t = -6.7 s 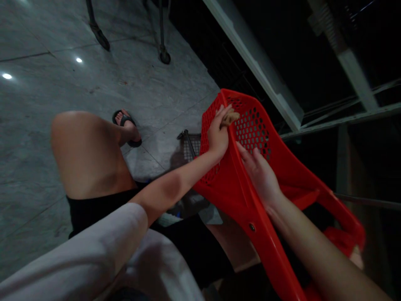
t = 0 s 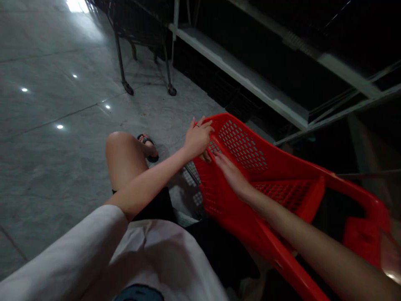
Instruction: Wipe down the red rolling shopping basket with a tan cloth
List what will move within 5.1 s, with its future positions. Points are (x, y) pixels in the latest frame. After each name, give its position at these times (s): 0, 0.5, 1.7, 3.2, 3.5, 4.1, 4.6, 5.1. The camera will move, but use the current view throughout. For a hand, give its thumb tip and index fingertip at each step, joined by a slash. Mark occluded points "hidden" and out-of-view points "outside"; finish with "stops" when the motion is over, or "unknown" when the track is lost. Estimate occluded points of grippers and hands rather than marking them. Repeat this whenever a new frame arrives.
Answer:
red rolling shopping basket: (257, 184) (257, 184) (262, 162) (258, 151) (259, 156) (264, 150) (264, 161) (261, 153)
tan cloth: (204, 152) (193, 141) (198, 170) hidden hidden (220, 157) (220, 170) (235, 179)
left hand: (208, 135)/(215, 134) (204, 127)/(213, 116) (206, 169)/(212, 156) (240, 189)/(230, 181) (237, 187)/(235, 183) (222, 152)/(215, 153) (220, 174)/(218, 169) (238, 184)/(233, 178)
right hand: (213, 160)/(209, 150) (216, 175)/(205, 153) (232, 161)/(229, 167) (258, 171)/(256, 175) (267, 174)/(266, 180) (223, 164)/(222, 169) (234, 196)/(232, 198) (247, 192)/(244, 196)

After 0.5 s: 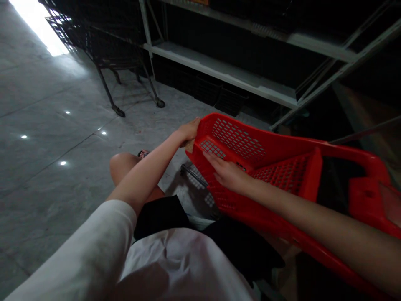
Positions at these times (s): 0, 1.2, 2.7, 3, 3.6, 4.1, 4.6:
red rolling shopping basket: (257, 171) (257, 149) (253, 140) (255, 144) (256, 138) (260, 148) (255, 141)
tan cloth: (190, 145) (200, 172) hidden hidden (218, 154) (221, 167) (237, 172)
left hand: (196, 130)/(202, 119) (207, 169)/(210, 156) (244, 180)/(233, 175) (240, 179)/(238, 176) (218, 149)/(213, 152) (222, 170)/(219, 166) (240, 176)/(235, 172)
right hand: (218, 173)/(202, 154) (230, 156)/(229, 162) (257, 159)/(257, 163) (267, 160)/(268, 166) (222, 161)/(223, 166) (240, 188)/(239, 191) (252, 181)/(251, 186)

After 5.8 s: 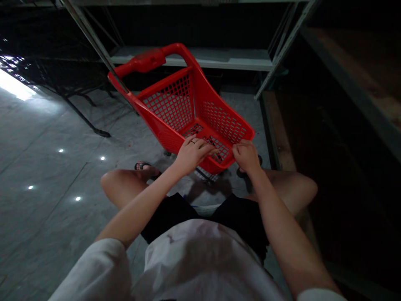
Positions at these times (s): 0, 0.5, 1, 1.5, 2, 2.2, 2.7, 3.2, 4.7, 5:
red rolling shopping basket: (189, 115) (189, 125) (191, 124) (188, 116) (182, 124) (180, 123) (177, 122) (176, 123) (166, 122) (165, 120)
tan cloth: (213, 152) (205, 149) (196, 146) (207, 151) (154, 123) (132, 111) (192, 145) (126, 118) (132, 125) (145, 133)
left hand: (209, 152)/(212, 148) (175, 129)/(180, 127) (189, 140)/(194, 138) (206, 149)/(208, 147) (155, 125)/(156, 121) (135, 109)/(138, 107) (185, 143)/(187, 142) (133, 130)/(137, 121) (115, 122)/(116, 116) (155, 131)/(141, 125)
right hand: (234, 145)/(233, 153) (240, 149)/(238, 159) (238, 148)/(235, 158) (229, 143)/(226, 151) (224, 151)/(225, 159) (225, 143)/(225, 151) (198, 152)/(206, 155) (205, 144)/(210, 152) (189, 146)/(196, 153) (192, 146)/(199, 154)

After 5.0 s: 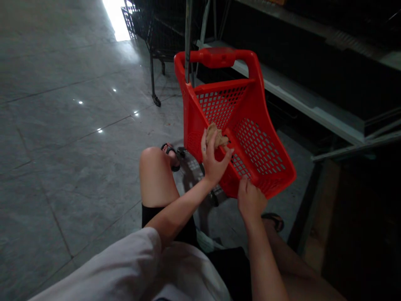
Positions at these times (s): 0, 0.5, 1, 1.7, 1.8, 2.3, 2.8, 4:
red rolling shopping basket: (232, 132) (227, 131) (232, 128) (250, 134) (250, 136) (259, 143) (269, 140) (271, 140)
tan cloth: (215, 138) (200, 104) (236, 164) (275, 179) (278, 178) (313, 211) (271, 173) (283, 164)
left hand: (225, 142)/(217, 129) (198, 101)/(196, 86) (229, 167)/(239, 156) (273, 183)/(284, 166) unknown
right hand: (244, 177)/(240, 186) (236, 176)/(234, 180) (247, 172)/(236, 178) (285, 184)/(276, 172) (280, 185)/(286, 173) (296, 216)/(324, 209) (271, 175)/(295, 178) (283, 162)/(284, 159)

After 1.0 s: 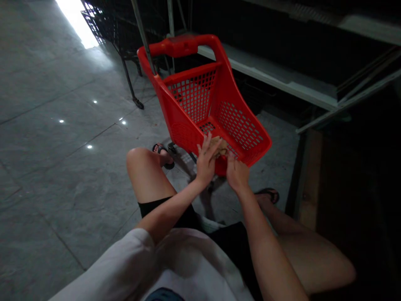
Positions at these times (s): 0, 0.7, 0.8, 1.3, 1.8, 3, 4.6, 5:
red rolling shopping basket: (210, 115) (226, 118) (226, 119) (235, 124) (245, 119) (243, 119) (241, 112) (227, 113)
tan cloth: (218, 147) (255, 154) (258, 153) (293, 175) (254, 150) (264, 140) (267, 132) (236, 142)
left hand: (213, 151)/(220, 139) (253, 157)/(261, 140) unknown
right hand: (230, 152)/(224, 161) (264, 156)/(256, 148) (261, 158)/(265, 147) (280, 183)/(302, 171) (254, 152)/(275, 150) (263, 138)/(264, 135) (264, 132)/(269, 131) (234, 144)/(237, 142)

